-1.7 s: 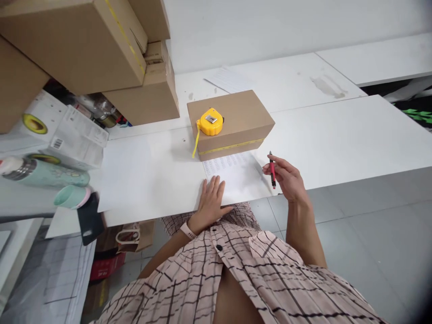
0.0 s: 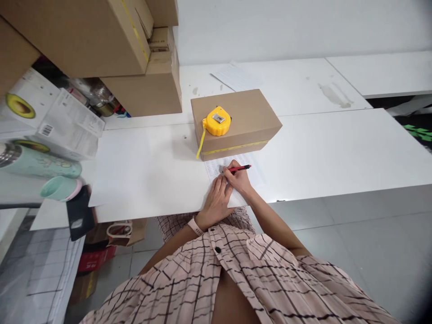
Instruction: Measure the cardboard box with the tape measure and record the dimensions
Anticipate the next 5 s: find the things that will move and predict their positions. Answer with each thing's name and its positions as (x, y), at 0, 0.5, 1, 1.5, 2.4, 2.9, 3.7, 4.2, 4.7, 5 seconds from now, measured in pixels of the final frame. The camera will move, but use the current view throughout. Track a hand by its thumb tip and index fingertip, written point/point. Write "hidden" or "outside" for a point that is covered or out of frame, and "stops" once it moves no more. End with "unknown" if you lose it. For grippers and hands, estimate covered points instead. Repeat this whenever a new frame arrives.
yellow tape measure: (218, 121) (218, 121) (218, 121) (218, 121) (218, 121) (218, 121) (218, 121) (217, 122) (228, 136) (170, 113)
red and black pen: (237, 168) (237, 169) (238, 169) (238, 168) (238, 168) (238, 168) (267, 175) (277, 180) stops
left hand: (236, 208)/(232, 183) (236, 207)/(232, 183) (235, 208)/(232, 183) (235, 207)/(232, 182) (235, 207)/(232, 182) (235, 207)/(232, 182) (234, 210)/(230, 187) (228, 131)/(211, 104) (225, 125)/(220, 116) (164, 98)/(171, 102)
right hand: (224, 167)/(230, 173) (224, 168)/(230, 172) (224, 168)/(230, 173) (226, 166)/(231, 171) (226, 168)/(231, 171) (227, 167)/(231, 171) (260, 172)/(256, 164) (268, 167)/(263, 160) (276, 115)/(257, 121) (288, 84)/(294, 90)

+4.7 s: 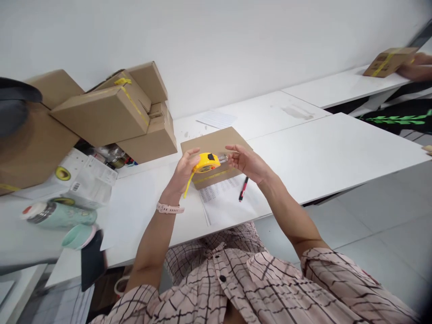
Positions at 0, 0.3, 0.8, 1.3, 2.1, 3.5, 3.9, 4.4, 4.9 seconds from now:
yellow tape measure: (207, 162) (165, 155) (166, 159) (170, 160) (238, 190) (213, 187) (234, 199) (236, 201) (225, 215)
cardboard box with yellow tape stripe: (217, 156) (217, 156) (217, 156) (217, 156) (217, 156) (208, 148) stops
left hand: (200, 156)/(199, 150) (160, 147)/(166, 148) (162, 151)/(167, 153) (166, 153)/(167, 154) (236, 184)/(236, 182) (216, 192)/(210, 175) (236, 203)/(231, 190) (240, 205)/(233, 191) (230, 226)/(221, 203)
right hand: (234, 142)/(226, 148) (242, 120)/(249, 122) (233, 136)/(236, 140) (236, 129)/(242, 138) (206, 134)/(210, 138) (216, 119)/(216, 127) (211, 115)/(215, 130) (208, 121)/(214, 129) (208, 120)/(216, 128)

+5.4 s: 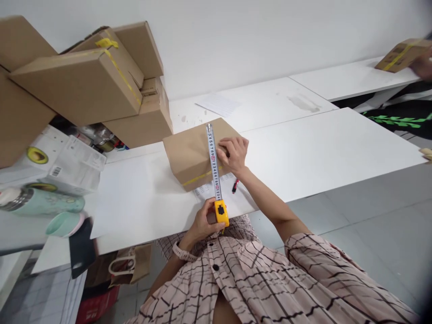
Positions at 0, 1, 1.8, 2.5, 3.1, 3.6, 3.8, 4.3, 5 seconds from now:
yellow tape measure: (221, 213) (212, 209) (190, 146) (209, 142) stops
red and black pen: (236, 183) (236, 181) (245, 181) (239, 187) (242, 180) (239, 180) stops
cardboard box with yellow tape stripe: (203, 153) (218, 144) stops
left hand: (225, 225)/(219, 201) (216, 221)/(200, 193) (197, 157)/(191, 138) (215, 154)/(211, 135) (227, 193)/(229, 190) (236, 209)/(228, 190) stops
right hand: (217, 148)/(218, 146) (234, 181)/(234, 180) (249, 182)/(244, 179) (236, 184)/(232, 183) (231, 179)/(236, 184) (229, 180)/(234, 184) stops

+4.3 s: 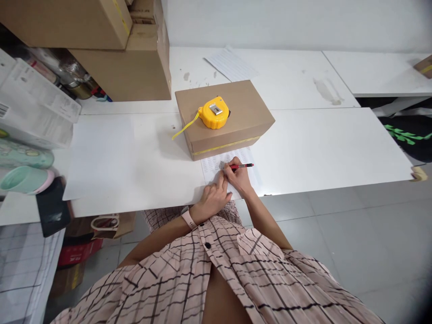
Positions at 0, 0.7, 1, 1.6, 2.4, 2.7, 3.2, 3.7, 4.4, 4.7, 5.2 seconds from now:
yellow tape measure: (215, 112) (215, 112) (215, 112) (215, 112) (215, 112) (215, 112) (215, 112) (213, 114) (222, 153) (164, 123) (153, 114)
red and black pen: (238, 167) (237, 167) (238, 167) (238, 166) (239, 167) (237, 167) (255, 173) (263, 165) stops
left hand: (229, 192)/(225, 174) (230, 192)/(226, 175) (229, 192)/(226, 175) (231, 192)/(229, 174) (230, 192)/(229, 175) (229, 192)/(228, 176) (227, 194)/(227, 178) (223, 132)/(212, 110) (234, 159)/(220, 128) (157, 113)/(154, 107) (149, 101)/(149, 103)
right hand: (225, 165)/(230, 169) (227, 165)/(231, 169) (227, 165)/(232, 169) (228, 164)/(232, 169) (229, 164)/(233, 169) (229, 164)/(233, 169) (249, 161)/(248, 160) (264, 168)/(258, 154) (276, 142)/(256, 139) (295, 81)/(295, 86) (254, 95)/(253, 103)

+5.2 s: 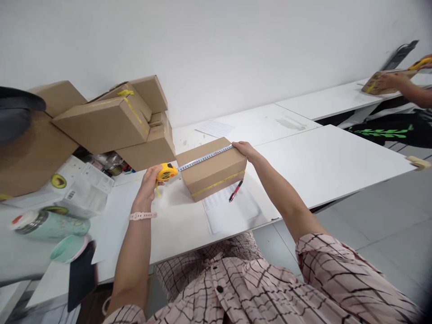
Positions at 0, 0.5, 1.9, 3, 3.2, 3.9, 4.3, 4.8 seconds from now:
yellow tape measure: (166, 173) (170, 169) (221, 201) (232, 194) (236, 198) (243, 200) stops
cardboard box with yellow tape stripe: (211, 168) (211, 168) (211, 168) (208, 156) stops
left hand: (164, 166)/(163, 167) (166, 162)/(167, 165) (226, 202)/(217, 188) (237, 191)/(231, 185) (241, 194)/(234, 188) (251, 198)/(240, 190) stops
right hand: (232, 144)/(234, 148) (233, 144)/(237, 150) (221, 123)/(218, 127) (218, 127)/(218, 135) (216, 126)/(218, 137) (210, 130)/(219, 136) stops

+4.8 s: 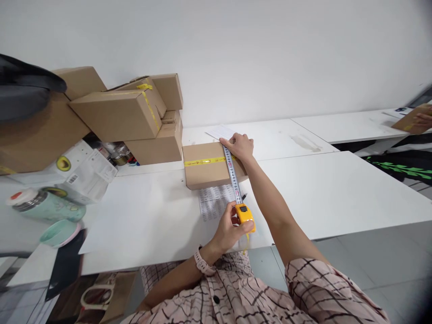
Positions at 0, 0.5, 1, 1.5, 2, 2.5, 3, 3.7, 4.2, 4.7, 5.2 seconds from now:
yellow tape measure: (245, 217) (245, 219) (172, 200) (181, 190) (199, 240) (205, 242) (200, 153) (200, 157) stops
red and black pen: (244, 197) (244, 197) (244, 197) (244, 197) (244, 197) (244, 197) (241, 208) (244, 208) (235, 201) (232, 202) (232, 203)
left hand: (253, 221)/(242, 207) (254, 224)/(242, 206) (175, 201)/(171, 189) (185, 191)/(178, 182) (203, 256)/(204, 223) (207, 257)/(205, 226) (206, 159)/(200, 146) (238, 256)/(236, 226) (231, 245)/(235, 225) stops
right hand: (221, 138)/(230, 145) (221, 139)/(230, 145) (236, 143)/(240, 144) (239, 163)/(244, 159) (275, 179)/(261, 169) (239, 218)/(235, 211) (242, 202)/(241, 196) (250, 204)/(239, 208) (231, 207)/(235, 210) (231, 210)/(236, 215) (232, 210)/(237, 215)

